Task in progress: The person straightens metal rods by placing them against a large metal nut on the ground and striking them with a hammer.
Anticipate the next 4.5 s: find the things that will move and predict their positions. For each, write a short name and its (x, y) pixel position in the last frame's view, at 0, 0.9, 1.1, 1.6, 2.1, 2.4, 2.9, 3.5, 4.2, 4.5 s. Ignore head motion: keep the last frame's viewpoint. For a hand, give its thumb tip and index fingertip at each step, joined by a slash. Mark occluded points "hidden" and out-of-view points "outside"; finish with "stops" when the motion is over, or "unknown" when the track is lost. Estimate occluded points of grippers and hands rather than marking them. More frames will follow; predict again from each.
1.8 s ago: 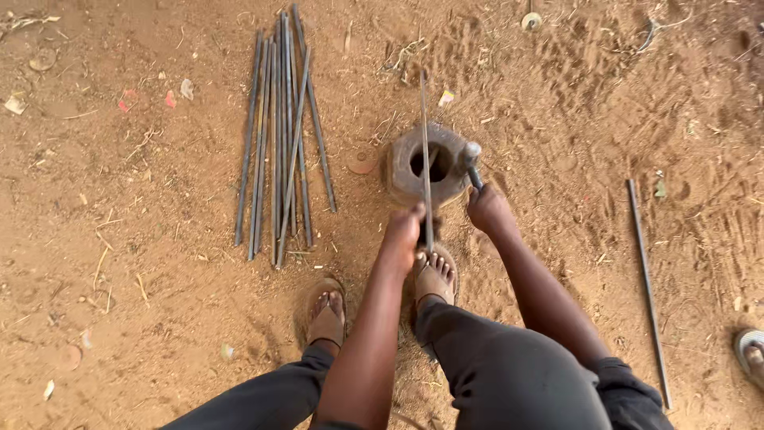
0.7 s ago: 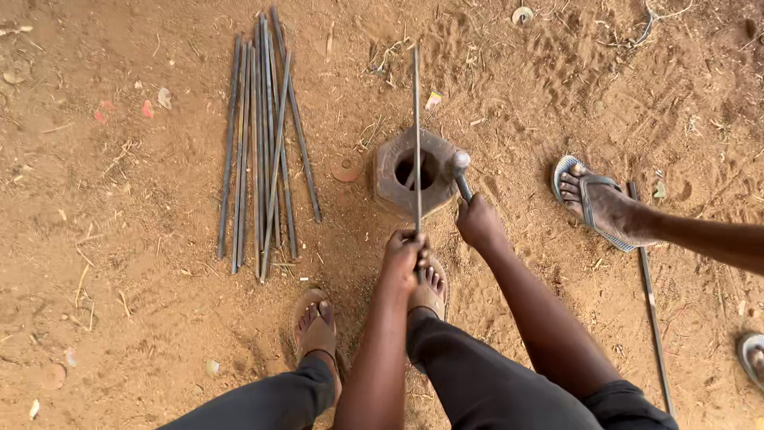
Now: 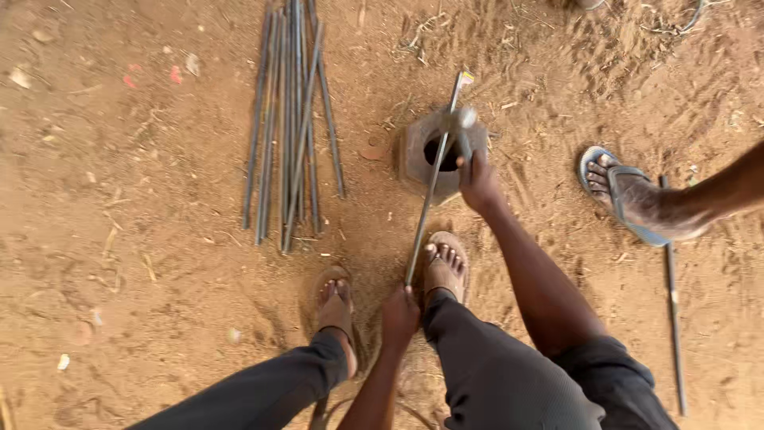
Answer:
thin metal rod: (432, 185) (448, 160) (459, 130) (457, 124) (419, 202) (423, 215) (422, 228) (438, 182) outside (467, 130)
small steel hammer: (461, 133) (501, 156) (498, 154) (491, 155) (499, 105) (467, 115) (472, 121) (500, 170) (493, 177) (497, 175)
left hand: (408, 289)/(409, 298) (439, 206)/(450, 222) (457, 155)/(469, 166) (457, 146)/(472, 158) (392, 317)/(384, 291) (387, 333)/(383, 317) (391, 333)/(389, 322) (424, 250)/(412, 246) (424, 18)/(434, 24) (450, 158)/(467, 127)
right hand: (465, 155)/(470, 148) (493, 179)/(497, 188) (495, 178)/(499, 187) (491, 181)/(498, 191) (500, 145)/(496, 162) (474, 137)/(481, 140) (481, 141)/(484, 151) (494, 192)/(499, 204) (490, 201)/(491, 211) (493, 200)/(495, 212)

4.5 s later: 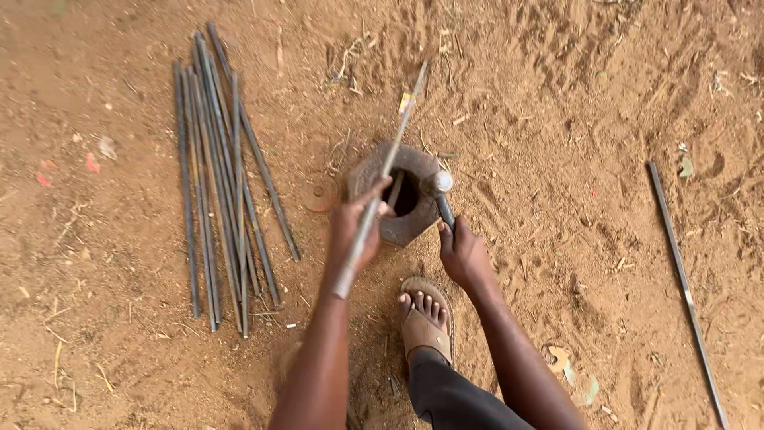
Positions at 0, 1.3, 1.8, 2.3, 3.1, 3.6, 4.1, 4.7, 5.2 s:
thin metal rod: (386, 173) (438, 145) (401, 189) (404, 168) (384, 223) (393, 202) (402, 188) (408, 157) (411, 145)
small steel hammer: (442, 197) (456, 220) (444, 210) (443, 217) (424, 177) (418, 173) (439, 196) (449, 211) (447, 226)
left hand: (377, 206)/(383, 171) (433, 165)/(457, 159) (380, 285)/(390, 289) (380, 280)/(388, 300) (369, 323)/(376, 349) (378, 314)/(391, 337) (394, 287)/(408, 298) (405, 171)/(431, 180) (407, 160)/(435, 166)
right hand: (444, 225)/(451, 234) (443, 242)/(447, 229) (447, 237)/(450, 248) (450, 243)/(451, 253) (436, 217)/(437, 229) (434, 209)/(434, 220) (446, 231)/(445, 243) (449, 244)/(454, 255) (451, 247)/(456, 259)

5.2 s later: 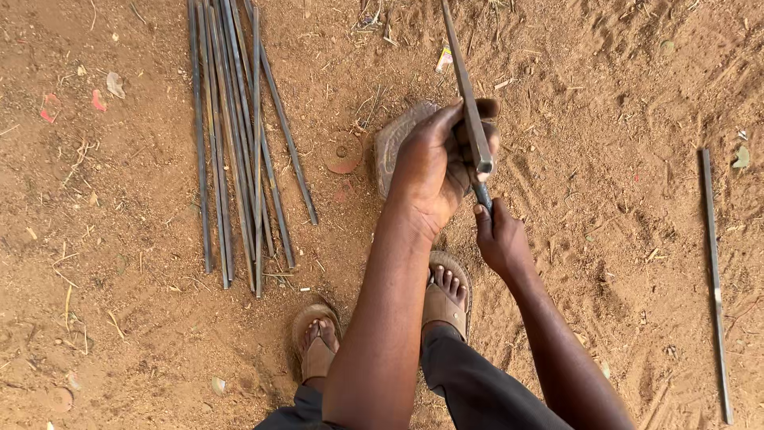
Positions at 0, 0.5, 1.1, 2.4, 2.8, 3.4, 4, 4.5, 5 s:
thin metal rod: (466, 86) (426, 137) (406, 206) (435, 140) (442, 115) (421, 157) (417, 224) (420, 227) (421, 219)
small steel hammer: (480, 185) (474, 177) (435, 124) (477, 150) (483, 144) (532, 139) (462, 100) (483, 54) (507, 29)
left hand: (459, 104)/(491, 114) (396, 266)/(402, 277) (385, 330)/(388, 350) (429, 160)/(460, 180) (434, 124)/(469, 137) (400, 294)/(410, 301) (393, 337)/(400, 353) (391, 346)/(396, 363) (392, 336)/(395, 341)
right hand: (482, 208)/(485, 221) (482, 204)/(479, 218) (448, 157)/(450, 166) (481, 191)/(486, 192) (483, 196)/(492, 178) (526, 186)/(524, 187) (470, 145)/(473, 152) (484, 106)/(484, 119) (495, 89)/(492, 102)

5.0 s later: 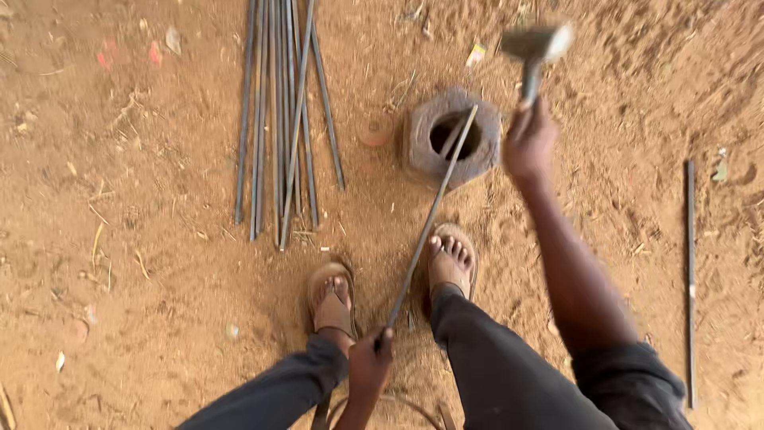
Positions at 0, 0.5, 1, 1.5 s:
thin metal rod: (429, 227) (422, 218) (415, 224) (413, 226)
small steel hammer: (531, 63) (492, 80) (479, 91) (490, 82)
left hand: (390, 335)/(391, 342) (386, 321)/(382, 322) (380, 325)/(368, 331) (373, 322)/(363, 325)
right hand: (515, 113)/(510, 125) (503, 101)/(500, 115) (489, 111)/(488, 132) (494, 105)/(491, 122)

